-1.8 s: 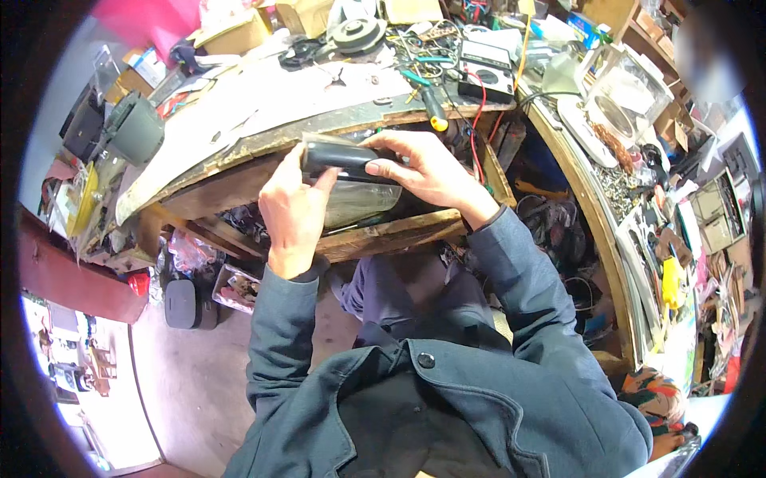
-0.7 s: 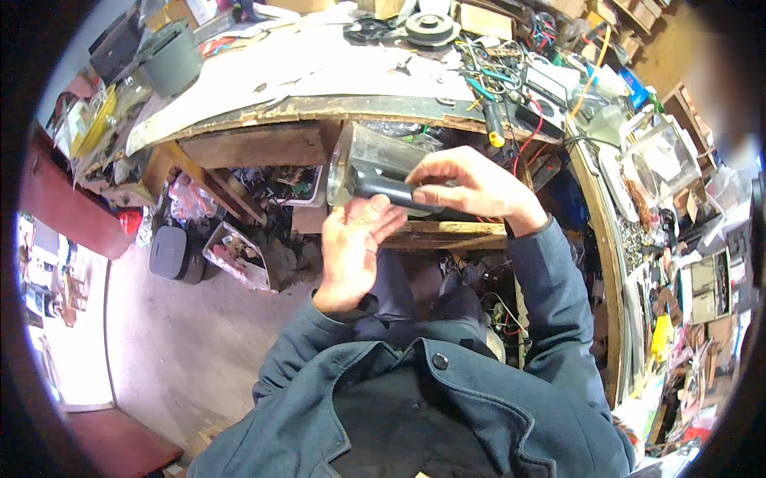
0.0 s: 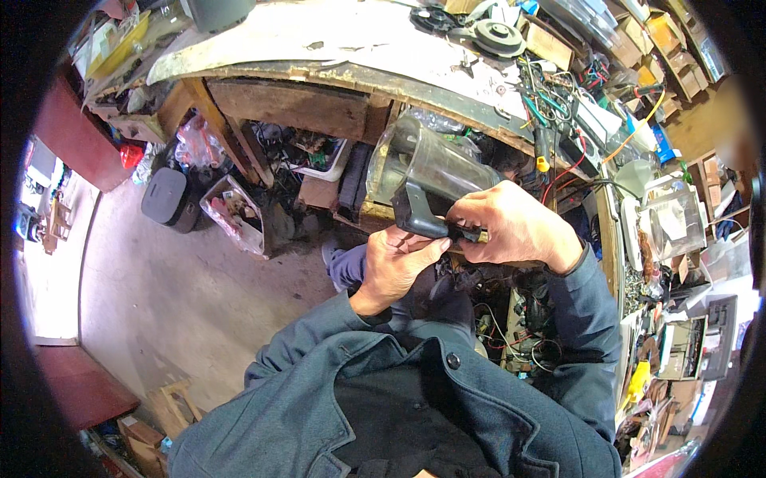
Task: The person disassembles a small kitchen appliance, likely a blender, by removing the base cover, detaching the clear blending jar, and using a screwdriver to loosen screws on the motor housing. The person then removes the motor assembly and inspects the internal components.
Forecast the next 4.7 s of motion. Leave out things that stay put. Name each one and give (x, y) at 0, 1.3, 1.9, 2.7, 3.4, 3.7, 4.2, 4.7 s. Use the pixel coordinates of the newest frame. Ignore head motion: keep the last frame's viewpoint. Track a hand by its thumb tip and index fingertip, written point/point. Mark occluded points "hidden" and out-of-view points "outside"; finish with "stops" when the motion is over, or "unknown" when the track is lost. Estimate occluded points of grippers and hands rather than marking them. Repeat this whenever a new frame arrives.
clear blender jar with black handle: (437, 177) (439, 175) (441, 177) (449, 173) (454, 173) stops
left hand: (441, 248)/(441, 222) (436, 248)/(436, 223) (430, 241)/(428, 221) (436, 193)/(433, 176) (454, 169)/(452, 156) (454, 171)/(448, 158) (457, 183)/(446, 161) (454, 195)/(446, 168)
right hand: (469, 246)/(472, 227) (462, 248)/(456, 225) (446, 248)/(447, 222) (469, 223)/(466, 186) (484, 194)/(485, 175) (488, 193)/(489, 176) (485, 198)/(487, 183) (496, 196)/(497, 183)

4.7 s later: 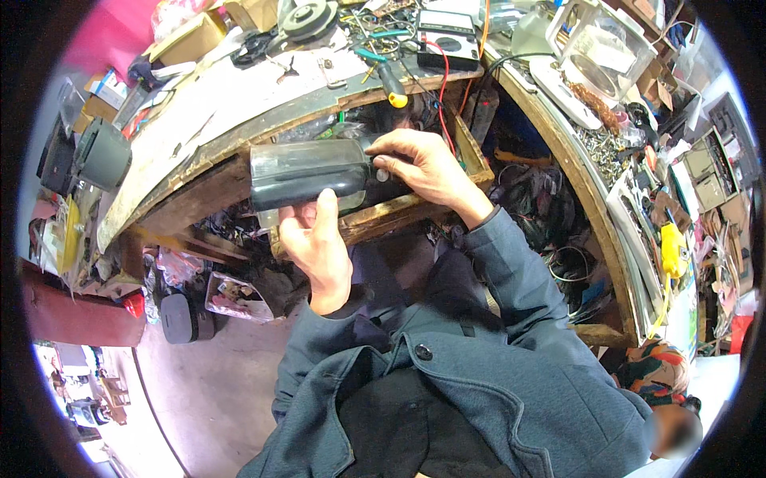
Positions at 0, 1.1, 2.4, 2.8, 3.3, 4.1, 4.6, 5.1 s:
clear blender jar with black handle: (321, 177) (318, 184) (338, 156) (362, 146) (360, 142) (372, 133) (370, 130) (368, 147)
left hand: (327, 194)/(308, 175) (354, 226)/(339, 209) (381, 194)/(364, 179) (400, 186)/(386, 176) (400, 179)/(397, 166) (415, 163)/(394, 168) (419, 149)/(398, 156) (429, 176)/(404, 180)
right hand: (377, 163)/(372, 150) (352, 194)/(354, 176) (385, 163)/(400, 178) (424, 144)/(414, 161) (435, 160)/(420, 141) (462, 94)/(441, 106) (456, 80)/(434, 96) (453, 114)/(437, 120)

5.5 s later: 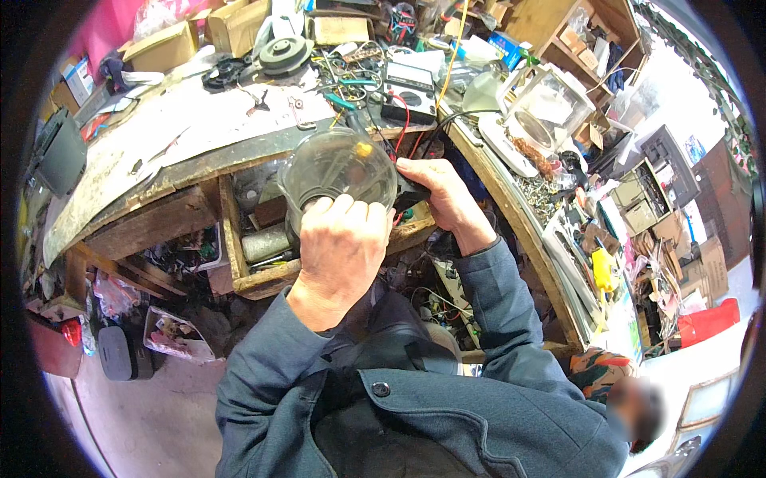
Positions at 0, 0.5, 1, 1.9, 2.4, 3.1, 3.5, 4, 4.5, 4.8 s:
clear blender jar with black handle: (335, 191) (333, 192) (335, 191) (252, 195) (252, 189) (244, 193) stops
long screwdriver with amber and red handle: hidden hidden hidden (367, 211) (392, 188) (359, 250) (346, 249) (341, 250) (339, 248) (338, 241)
left hand: (392, 218)/(372, 226) (390, 217)/(370, 225) (382, 227)/(357, 232) (228, 162)/(206, 189) (283, 174)/(261, 198) (276, 174)/(249, 192) (282, 180)/(289, 154) (293, 199)/(304, 165) (288, 203)/(303, 172) (290, 202)/(306, 165)
right hand: (401, 167)/(384, 168) (405, 153)/(389, 179) (369, 134)/(373, 133) (379, 215)/(382, 208) (400, 195)/(404, 185) (371, 281)/(380, 268) (360, 277)/(361, 266) (355, 285)/(357, 268) (447, 428)/(459, 372) (335, 341)/(329, 257)

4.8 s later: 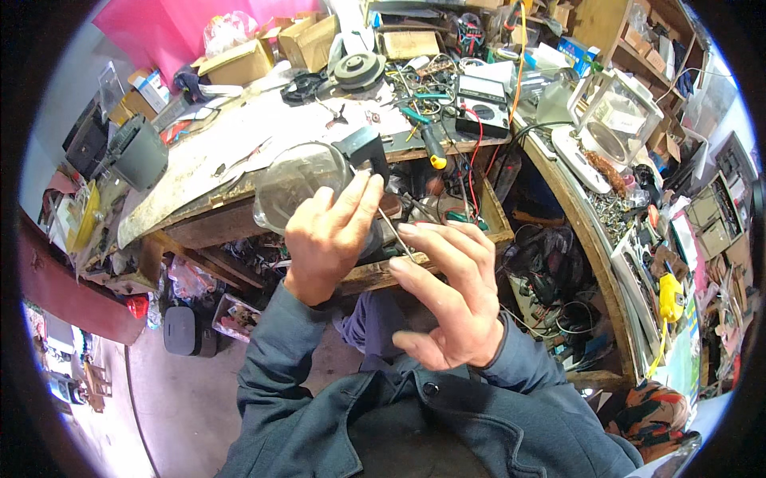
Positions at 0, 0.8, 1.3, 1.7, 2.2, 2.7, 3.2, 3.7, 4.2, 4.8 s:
clear blender jar with black handle: (321, 197) (319, 202) (322, 204) (323, 205) (324, 208) (323, 205) (337, 212) (328, 216) (332, 218) (332, 227)
long screwdriver with amber and red handle: (407, 251) (406, 248) (400, 254) (400, 254) (413, 252) (414, 258) (399, 265) (368, 258) (400, 266) (444, 221)
left hand: (365, 212)/(379, 179) (356, 212)/(373, 178) (353, 196)/(331, 216) (358, 198)/(336, 222) (358, 199)/(332, 221) (350, 192)/(330, 175) (341, 186)/(339, 157) (331, 163)/(340, 150) (331, 178)/(345, 157) (330, 177)/(338, 157)
right hand: (385, 341)/(387, 264) (419, 286)/(412, 243) (416, 306)/(404, 254) (410, 308)/(400, 254) (433, 303)/(427, 252) (441, 319)/(436, 268) (415, 309)/(407, 255) (369, 305)/(372, 255) (407, 295)/(394, 244) (434, 236)/(428, 219)

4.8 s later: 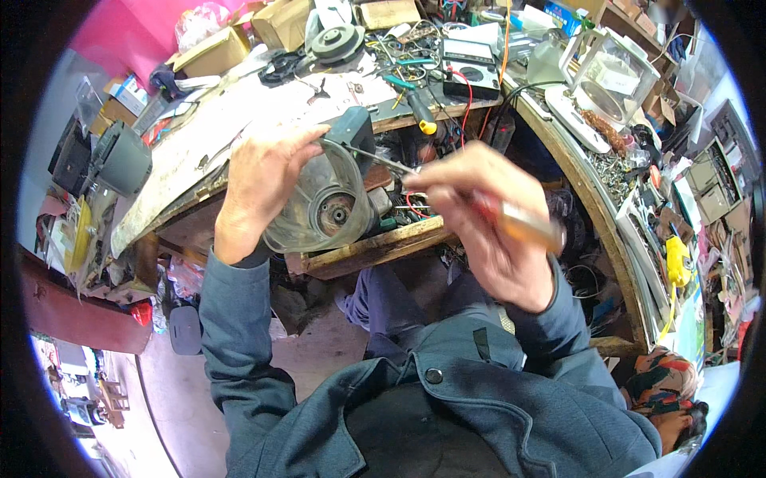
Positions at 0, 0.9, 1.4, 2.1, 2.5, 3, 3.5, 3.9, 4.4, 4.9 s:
long screwdriver with amber and red handle: (437, 184) (288, 88) (209, 76) (326, 118) (358, 129) (327, 115) (397, 139) (392, 66) (439, 203) (414, 159)
left hand: (314, 151)/(321, 130) (298, 160)/(296, 153) (290, 163)/(292, 160) (299, 164)/(311, 142) (304, 162)/(317, 140) (302, 163)/(312, 139) (309, 162)/(321, 141) (312, 162)/(321, 138) stops
right hand: (428, 201)/(419, 183) (286, 165)/(332, 110) (252, 118)/(254, 100) (322, 139)/(335, 124) (349, 147)/(350, 134) (315, 136)/(337, 124) (375, 154)/(371, 145) (347, 84)/(355, 88) (437, 220)/(421, 207) (399, 158)/(388, 158)

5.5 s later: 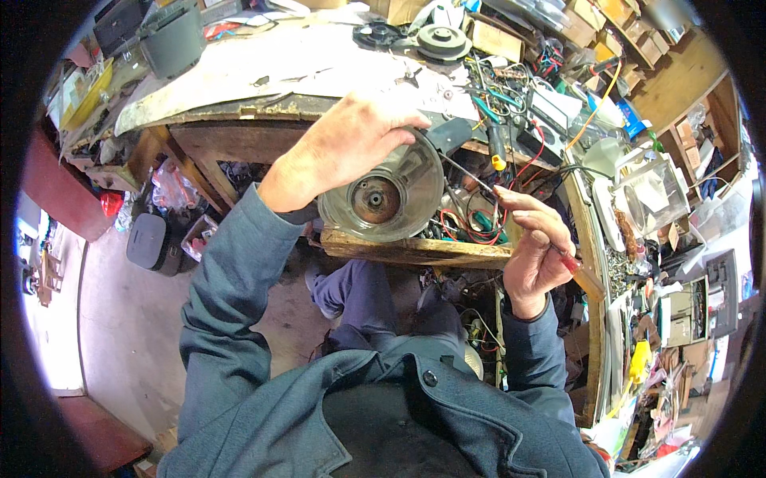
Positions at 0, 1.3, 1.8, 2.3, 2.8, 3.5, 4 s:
long screwdriver with amber and red handle: (529, 220) (527, 189) (532, 201) (523, 210) (517, 221) (512, 227) (458, 258)
left hand: (409, 141)/(427, 123) (410, 128)/(412, 124) (412, 131)/(411, 125) (414, 131)/(408, 129) (423, 135)/(423, 118) (425, 140)/(436, 119) (424, 136)/(436, 120)
right hand: (536, 226)/(519, 211) (517, 182)/(506, 174) (517, 191)/(504, 182) (508, 201)/(499, 191) (506, 215)/(494, 205) (489, 219)/(491, 208) (445, 253)/(450, 229)

